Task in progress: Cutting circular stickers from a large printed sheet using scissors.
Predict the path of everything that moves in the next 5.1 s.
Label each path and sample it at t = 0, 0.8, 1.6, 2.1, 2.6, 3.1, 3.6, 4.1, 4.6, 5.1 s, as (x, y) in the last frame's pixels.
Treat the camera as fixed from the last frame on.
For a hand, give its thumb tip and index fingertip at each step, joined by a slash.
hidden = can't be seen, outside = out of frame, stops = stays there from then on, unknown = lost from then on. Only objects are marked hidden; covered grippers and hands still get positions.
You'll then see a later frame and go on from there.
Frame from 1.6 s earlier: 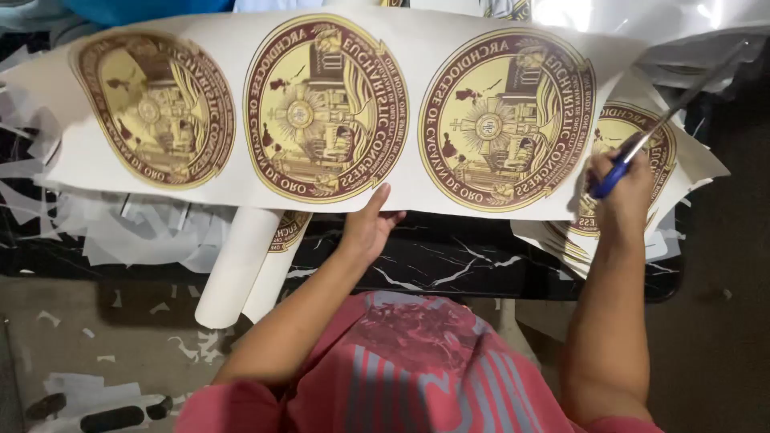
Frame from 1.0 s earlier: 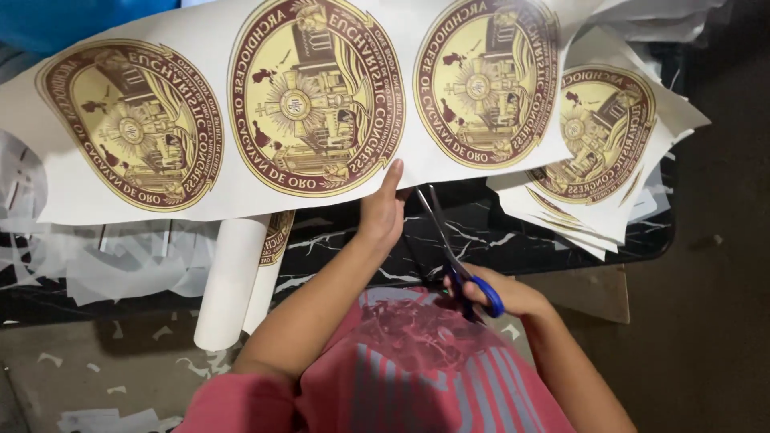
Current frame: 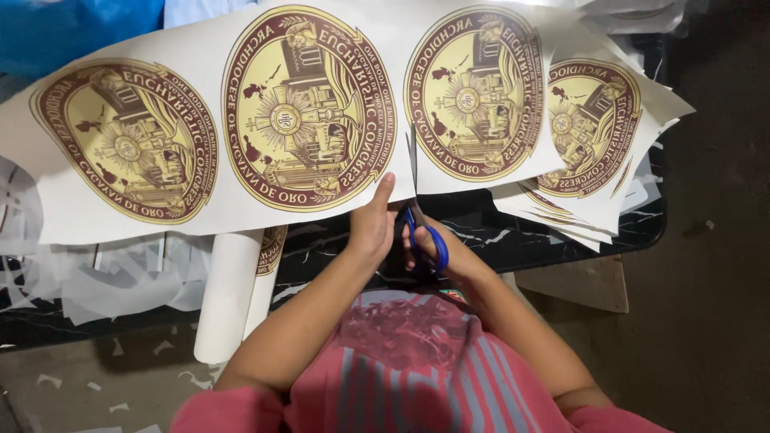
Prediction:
blue-handled scissors: (416, 214) (419, 207) (427, 168) (430, 152) (424, 136) (556, 147) (578, 166) (654, 215) (503, 149) (609, 119)
printed sheet with round emblems: (308, 111) (311, 122) (320, 135) (286, 144) (235, 149) (231, 148) (248, 134) (269, 131) (289, 123) (361, 101)
round emblem sticker on white square: hidden hidden (481, 124) (481, 124) (479, 125) (476, 131) (482, 124) (565, 141) (571, 147) (571, 147)
left hand: (389, 178)/(390, 168) (390, 189)/(390, 182) (398, 209)/(390, 190) (401, 214)/(392, 195) (399, 216)/(389, 196) (393, 211)/(383, 193) (417, 201)/(409, 185) (436, 200)/(429, 183) (458, 202)/(453, 184) (361, 179)/(356, 165)
right hand: (421, 231)/(405, 236) (414, 221)/(411, 231) (421, 178)/(412, 192) (420, 160)/(408, 168) (416, 144)/(400, 145) (523, 148)/(544, 151) (551, 171)/(565, 168) (623, 210)/(633, 216) (474, 175)/(480, 176) (567, 128)/(589, 128)

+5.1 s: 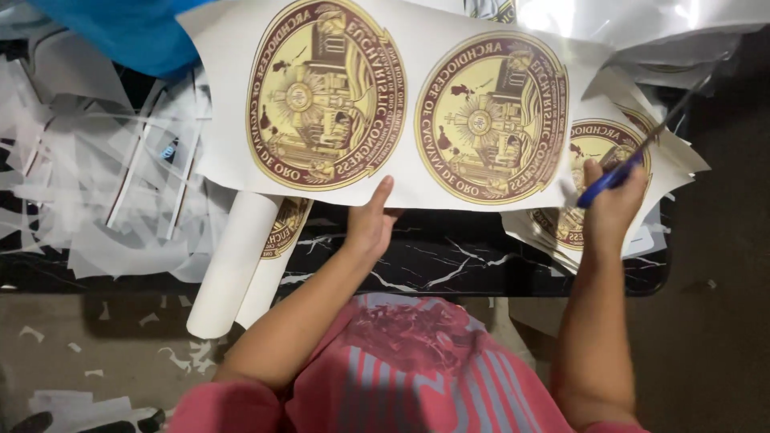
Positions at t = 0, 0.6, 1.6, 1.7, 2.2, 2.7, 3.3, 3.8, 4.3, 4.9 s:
blue-handled scissors: (632, 161) (444, 276) (413, 245) (417, 236) (412, 236) (418, 227) (429, 207) (439, 192) (446, 172) (450, 155)
printed sheet with round emblems: (403, 108) (383, 101) (379, 106) (381, 107) (365, 115) (365, 116) (358, 143) (361, 160) (367, 162) (367, 158)
round emblem sticker on white square: hidden hidden hidden hidden hidden hidden (488, 141) (497, 133) (500, 135) (505, 135)
left hand: (390, 182)/(386, 168) (398, 168)/(394, 154) (401, 182)/(399, 169) (403, 186)/(403, 179) (395, 190)/(398, 182) (396, 196)/(401, 196) (404, 204)/(411, 205) (413, 209)/(415, 199) stops
right hand: (591, 164)/(611, 167) (459, 305)/(438, 310) (416, 264)/(399, 270) (421, 252)/(401, 257) (414, 251)/(398, 257) (410, 236)/(402, 248) (430, 218)/(412, 223) (428, 200)/(417, 201) (435, 178)/(422, 173) (439, 153)/(424, 166)

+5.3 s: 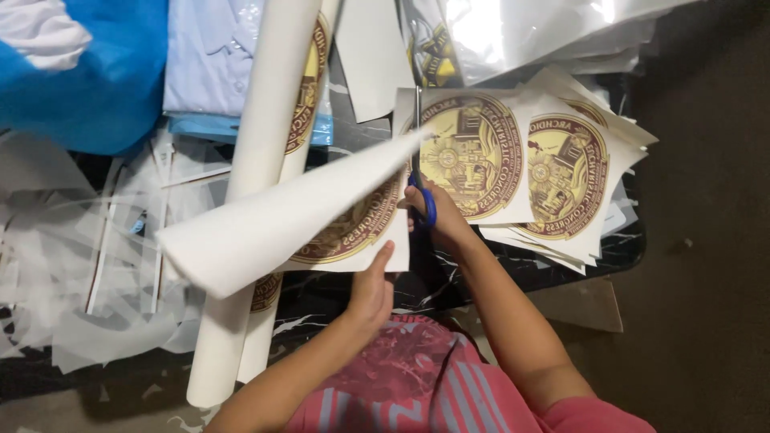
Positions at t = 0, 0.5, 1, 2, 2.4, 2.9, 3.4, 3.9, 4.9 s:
blue-handled scissors: (417, 178) (564, 190) (596, 210) (494, 137) (455, 75) (476, 55) (442, 54) (452, 43) (423, 259)
printed sheet with round emblems: (313, 216) (282, 237) (321, 213) (425, 181) (406, 234) (358, 202) (313, 141) (305, 139) (302, 127)
round emblem sticker on white square: (467, 156) (461, 158) (501, 158) (566, 181) stops
left hand: (393, 244)/(395, 232) (367, 222)/(370, 215) (403, 218)/(403, 209) (382, 262)/(393, 262) (328, 262)/(323, 281) (227, 200)/(233, 213) (356, 262)/(371, 258) (347, 193)/(373, 177) (365, 183)/(367, 176)
right hand: (407, 187)/(403, 192) (533, 190)/(544, 198) (567, 214)/(578, 211) (468, 164)/(500, 144) (440, 118)/(446, 71) (446, 85)/(456, 76) (413, 68)/(420, 69) (420, 59)/(423, 50) (431, 286)/(407, 271)

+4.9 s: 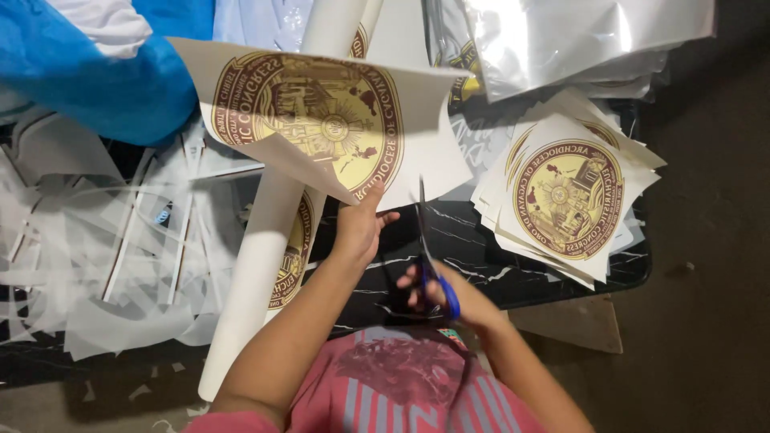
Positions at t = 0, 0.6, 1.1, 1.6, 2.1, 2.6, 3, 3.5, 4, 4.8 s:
blue-handled scissors: (426, 262) (427, 255) (430, 240) (435, 228) (446, 207) (437, 194) (421, 183) (411, 172) (448, 98) (629, 139)
printed sheet with round emblems: (322, 124) (332, 121) (344, 129) (354, 139) (359, 137) (347, 143) (334, 157) (320, 160) (354, 183) (514, 145)
white paper offcut strip: hidden hidden hidden (464, 153) (482, 133) (466, 134) (443, 137) (415, 194) stops
left hand: (377, 183)/(380, 178) (385, 187)/(386, 181) (390, 205)/(394, 200) (392, 215)/(397, 208) (394, 219)/(399, 207) (380, 229)/(382, 216) (362, 240)/(366, 232) (344, 244)/(349, 233) (319, 273)/(299, 286) (448, 74)/(438, 66)
right hand: (431, 288)/(409, 273) (418, 269)/(416, 278) (426, 251)/(413, 262) (426, 239)/(418, 252) (442, 216)/(424, 230) (436, 202)/(419, 216) (416, 188)/(396, 209) (407, 177)/(399, 196) (419, 120)/(432, 110) (601, 141)/(614, 128)

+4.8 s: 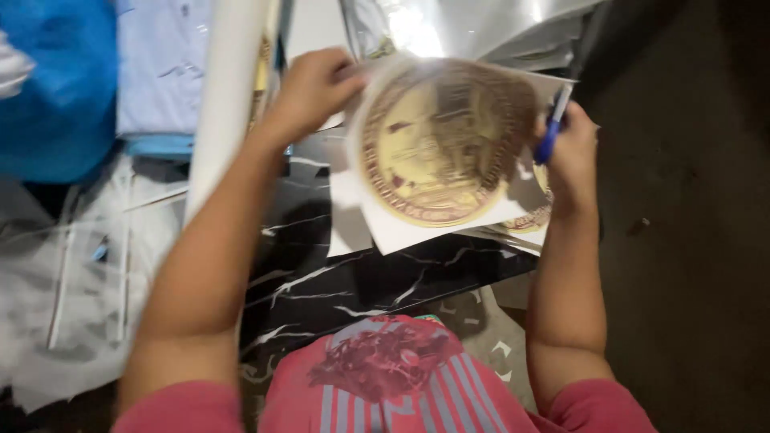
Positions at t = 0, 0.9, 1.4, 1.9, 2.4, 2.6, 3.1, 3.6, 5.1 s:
blue-handled scissors: (555, 123) (585, 187) (575, 168) (306, 180) (299, 203) (326, 197) (406, 156) (437, 153) (488, 163)
printed sheet with round emblems: (443, 144) (513, 166) (525, 167) stops
roll of printed sticker paper: (231, 120) (231, 120) (231, 120) (210, 157) (212, 179) (247, 145) (316, 121) (322, 134) (322, 139)
left hand: (362, 83)/(352, 75) (463, 140)/(455, 108) (351, 137)/(346, 108) (238, 264)/(186, 223) (261, 182)/(227, 132) (295, 121)/(268, 86) (357, 163)/(303, 109) (307, 169)/(305, 136) (310, 217)/(272, 174)
right hand: (529, 128)/(539, 113) (559, 179)/(578, 188) (541, 168)/(575, 164) (281, 198)/(293, 188) (267, 222)/(278, 216) (294, 205)/(308, 209) (377, 156)/(389, 154) (416, 168)/(424, 159) (460, 182)/(471, 172)

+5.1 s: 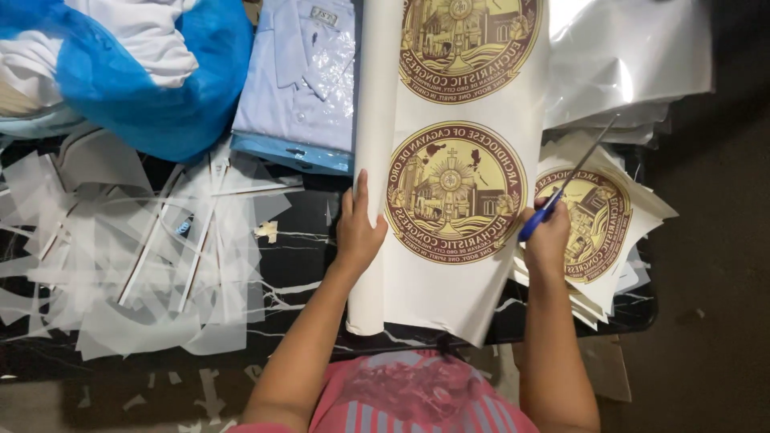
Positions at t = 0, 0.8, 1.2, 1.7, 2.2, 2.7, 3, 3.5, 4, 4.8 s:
blue-handled scissors: (556, 196) (560, 128) outside outside (588, 75) (573, 173) (455, 312) (454, 339) (444, 340) (447, 301)
roll of printed sticker paper: (421, 144) (414, 114) (408, 94) (411, 81) (450, 106) (452, 132) (449, 131) (456, 152) (450, 157) (443, 158)
left hand: (381, 216)/(359, 170) (374, 194)/(346, 156) (366, 188)/(338, 150) (369, 180)/(344, 138) (404, 157)/(382, 120) (401, 225)/(388, 198) (409, 205)/(400, 178) (424, 199)/(415, 175) stops
right hand: (525, 210)/(537, 202) (528, 144)/(546, 144) outside outside (560, 89)/(575, 85) (544, 186)/(561, 184) (461, 338)/(445, 328) (464, 362)/(440, 373) (438, 356)/(437, 366) (449, 316)/(432, 324)

